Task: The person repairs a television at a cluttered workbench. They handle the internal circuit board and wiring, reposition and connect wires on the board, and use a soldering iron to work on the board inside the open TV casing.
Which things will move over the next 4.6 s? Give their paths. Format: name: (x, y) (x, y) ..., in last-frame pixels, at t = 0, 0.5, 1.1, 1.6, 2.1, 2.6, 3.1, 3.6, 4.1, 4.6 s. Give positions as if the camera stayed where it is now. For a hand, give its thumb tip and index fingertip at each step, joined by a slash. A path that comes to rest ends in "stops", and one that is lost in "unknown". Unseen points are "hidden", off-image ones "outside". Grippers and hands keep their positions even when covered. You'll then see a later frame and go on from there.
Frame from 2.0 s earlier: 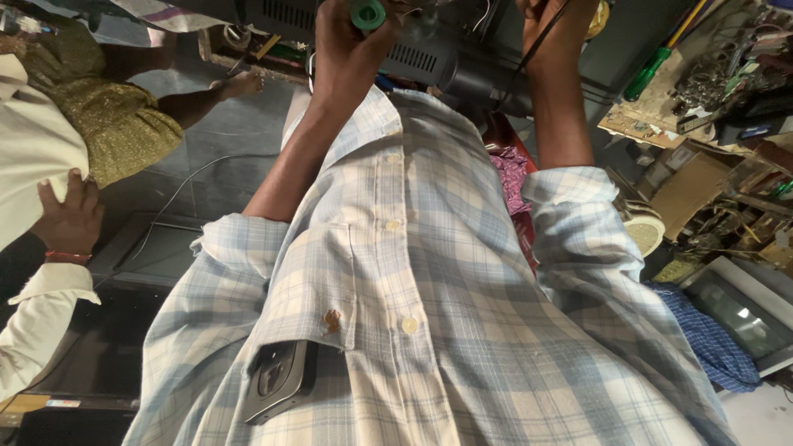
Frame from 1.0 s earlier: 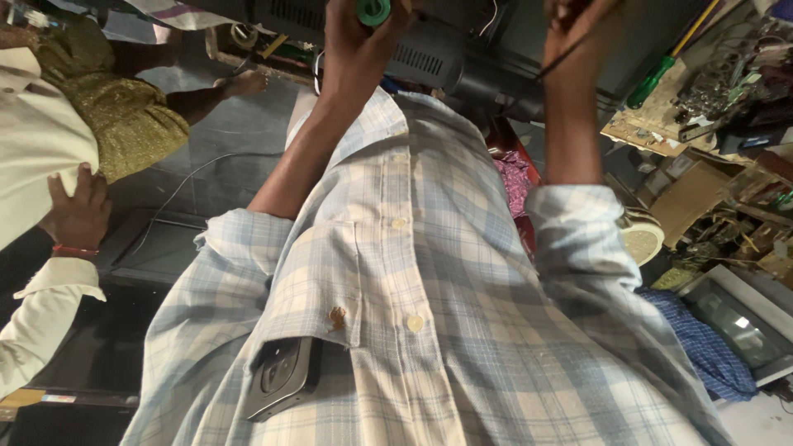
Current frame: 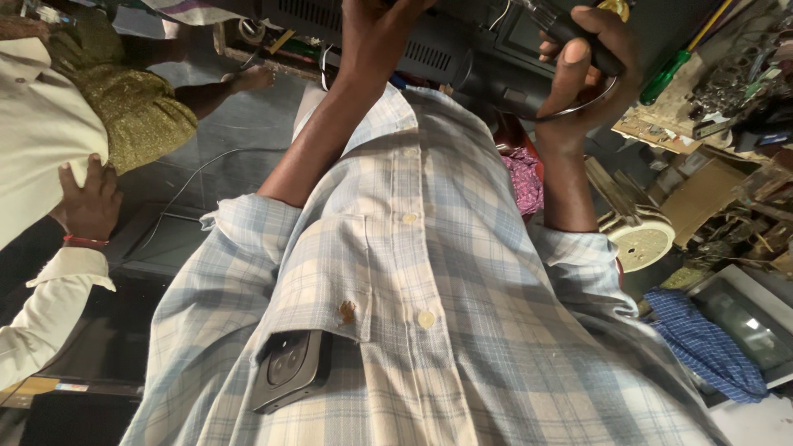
left hand: outside/(422, 3) outside/(425, 8) outside/(423, 6) outside outside/(423, 1) outside outside/(423, 0) outside outside/(414, 8) outside/(409, 15)

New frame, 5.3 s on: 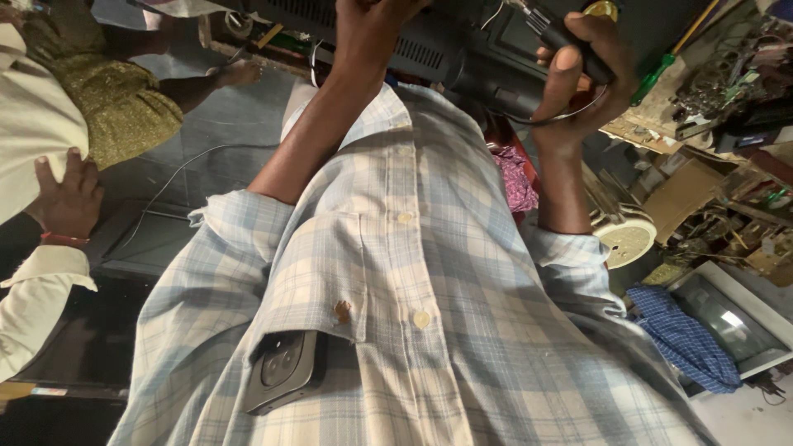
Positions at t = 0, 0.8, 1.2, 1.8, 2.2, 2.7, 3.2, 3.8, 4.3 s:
black-handled soldering iron: (543, 22) (545, 16) (547, 18) (542, 18) (541, 18) (543, 23) (544, 27) (556, 19) (583, 16)
left hand: outside/(413, 3) outside/(410, 1) outside/(407, 8) outside/(405, 12) outside/(403, 15) outside/(413, 8) outside/(411, 10) outside outside
right hand: (567, 57)/(577, 23) (565, 50)/(578, 17) (570, 51)/(580, 17) (564, 56)/(576, 20) (566, 53)/(579, 20) (565, 53)/(577, 20) (569, 59)/(581, 23) (586, 54)/(599, 19) (618, 33)/(599, 34)

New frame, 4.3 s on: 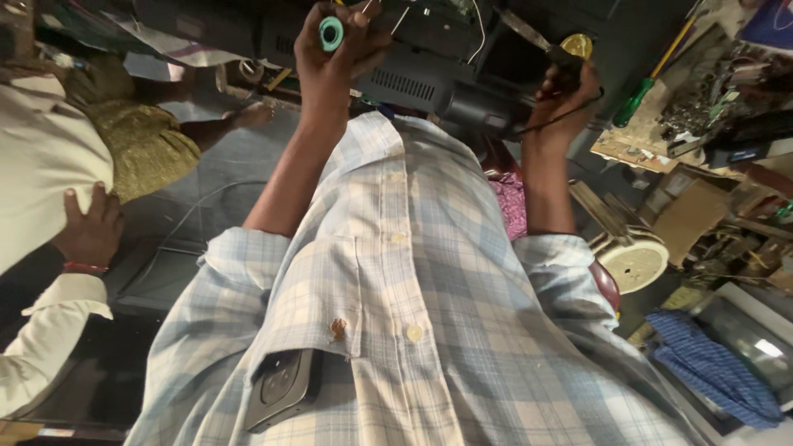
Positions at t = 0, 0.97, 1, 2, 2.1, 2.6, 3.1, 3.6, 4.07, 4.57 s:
black-handled soldering iron: (558, 55) (550, 60) (550, 59) (551, 48) (550, 48) (469, 45) (399, 38) (388, 43) (389, 43) (393, 49)
green solder wire spool: (331, 32) hidden hidden hidden hidden (434, 106) (387, 111) (375, 119) stops
left hand: (358, 31)/(354, 23) (421, 72)/(432, 62) (422, 73)/(431, 65) (415, 83)/(428, 70) (419, 80)/(427, 74) (476, 145)/(476, 105) (434, 119)/(427, 98) (421, 121)/(406, 102) (418, 122)/(412, 102) (425, 122)/(417, 116)
right hand: (590, 68)/(574, 70) (585, 77)/(573, 75) (586, 76)/(574, 73) (591, 66)/(575, 63) (592, 64)/(577, 60) (467, 102)/(498, 60) (441, 95)/(456, 30) (472, 34)/outside (472, 28)/outside outside

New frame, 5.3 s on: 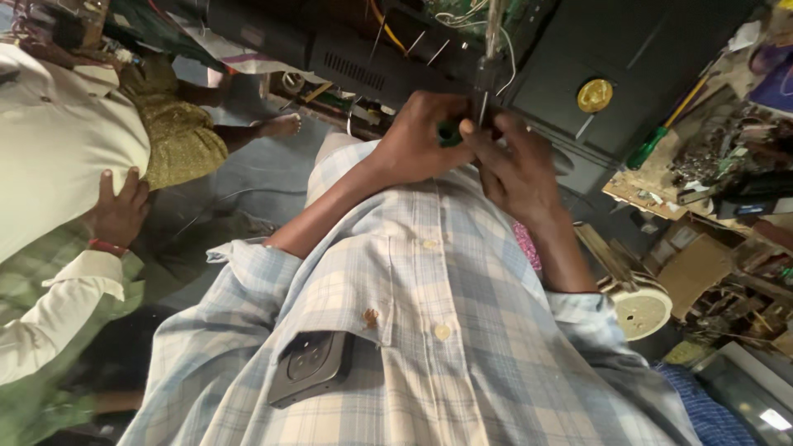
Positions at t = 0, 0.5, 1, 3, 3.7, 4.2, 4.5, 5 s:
black-handled soldering iron: (487, 68) (535, 81) (547, 86) (621, 32) (562, 120) (636, 113) (659, 154) (691, 212)
green solder wire spool: (449, 131) (463, 103) (473, 117) hidden hidden hidden hidden hidden
left hand: (473, 145)/(476, 116) (486, 130)/(485, 102) (497, 133)/(494, 116) outside (368, 25)/(358, 13) (387, 27)/(382, 22) (387, 29)/(378, 23) (371, 17)/(369, 18)
right hand: (492, 145)/(477, 122) (498, 139)/(513, 119) (502, 137)/(522, 123) (574, 100)/(593, 72) (539, 165)/(544, 148) (616, 135)/(639, 114) (620, 159)/(637, 141) (670, 231)/(697, 223)

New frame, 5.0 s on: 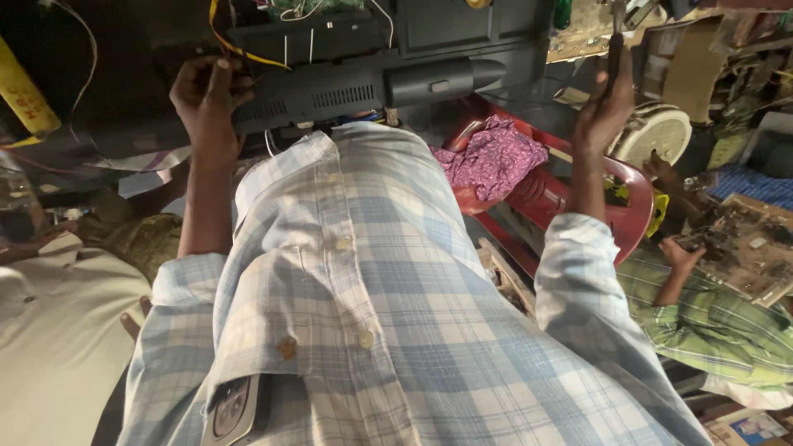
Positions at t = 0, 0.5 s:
right hand: (605, 70)/(628, 45) (595, 52)/(611, 21)

